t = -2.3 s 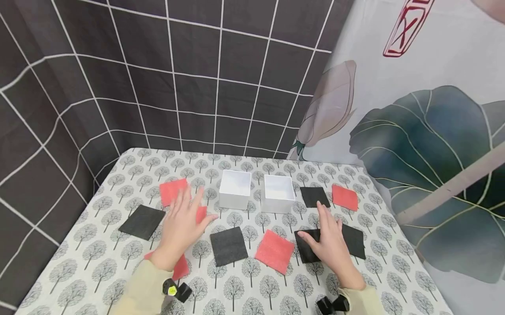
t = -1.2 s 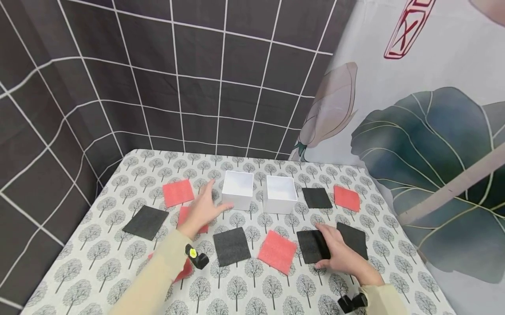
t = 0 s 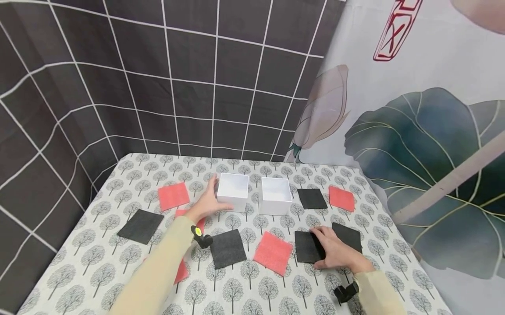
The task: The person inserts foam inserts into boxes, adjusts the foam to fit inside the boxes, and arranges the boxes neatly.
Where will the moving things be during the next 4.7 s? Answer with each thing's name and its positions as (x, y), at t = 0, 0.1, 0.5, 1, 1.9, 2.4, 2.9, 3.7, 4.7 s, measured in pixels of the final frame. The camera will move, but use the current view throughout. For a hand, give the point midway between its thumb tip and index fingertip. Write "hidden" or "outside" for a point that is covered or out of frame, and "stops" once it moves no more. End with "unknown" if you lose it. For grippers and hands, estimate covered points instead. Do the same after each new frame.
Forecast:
black foam square: (309, 247) (310, 247) (309, 246) (309, 239) (297, 222) (283, 213) (267, 200) (245, 186) (235, 183)
right hand: (316, 248) (316, 248) (315, 248) (314, 242) (302, 224) (289, 215) (274, 200) (250, 187) (238, 183)

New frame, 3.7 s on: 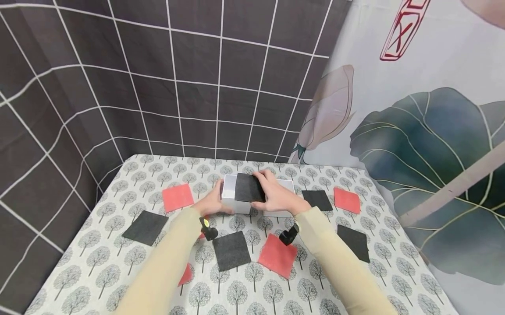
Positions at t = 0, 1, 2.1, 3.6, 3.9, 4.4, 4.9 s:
black foam square: (249, 188) (239, 185) (237, 187) stops
right hand: (255, 188) (242, 185) (239, 188) (252, 185) (251, 189) (248, 192) (248, 194)

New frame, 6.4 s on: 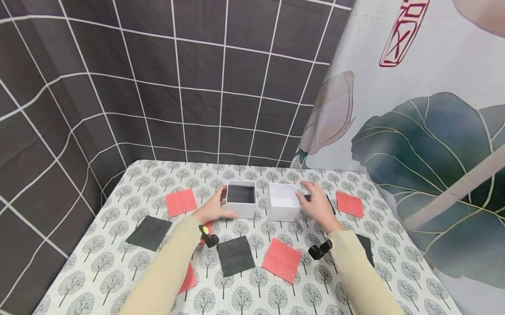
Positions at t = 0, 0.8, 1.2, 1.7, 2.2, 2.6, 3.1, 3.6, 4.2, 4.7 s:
black foam square: (328, 202) (328, 202) (315, 202) (314, 201) (313, 201) (314, 200) (316, 196) (313, 192) (303, 188) (280, 189)
right hand: (302, 188) (322, 196) (323, 201) (322, 202) (320, 203) (322, 200) (325, 196) (322, 192) (311, 186) (289, 187)

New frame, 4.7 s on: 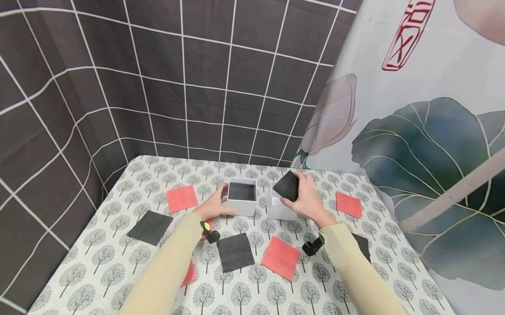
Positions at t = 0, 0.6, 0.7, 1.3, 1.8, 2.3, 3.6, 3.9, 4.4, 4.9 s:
black foam square: (286, 186) (264, 186) (260, 186) (251, 182) (244, 184) (240, 186) (240, 189) stops
right hand: (291, 186) (265, 187) (262, 187) (252, 182) (246, 185) (242, 186) (242, 189) (242, 192) (250, 184) (256, 187)

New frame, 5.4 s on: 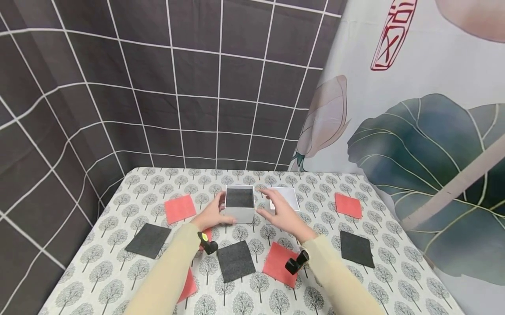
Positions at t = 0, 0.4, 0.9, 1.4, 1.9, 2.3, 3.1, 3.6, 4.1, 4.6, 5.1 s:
black foam square: (357, 249) (357, 249) (357, 249) (357, 249) (357, 249) (357, 249) (353, 246) (353, 247) (352, 245) (350, 235) (344, 227)
right hand: (261, 201) (273, 205) (295, 206) (323, 224) (343, 237) (356, 249) (356, 250) (356, 251) (358, 250) (357, 239) (350, 232)

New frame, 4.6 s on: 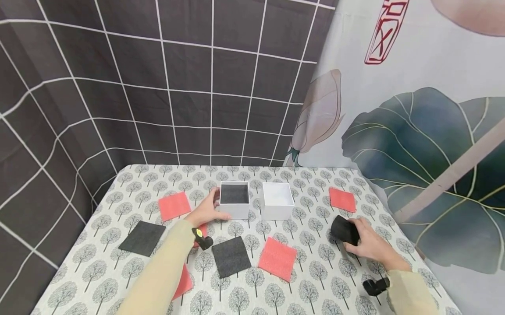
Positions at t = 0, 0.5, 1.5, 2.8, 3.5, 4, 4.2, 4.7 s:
black foam square: (344, 230) (338, 222) (307, 214) (266, 202) (247, 194) (239, 189) (235, 189) (233, 190)
right hand: (351, 233) (344, 226) (314, 217) (272, 204) (253, 196) (243, 189) (239, 189) (237, 189)

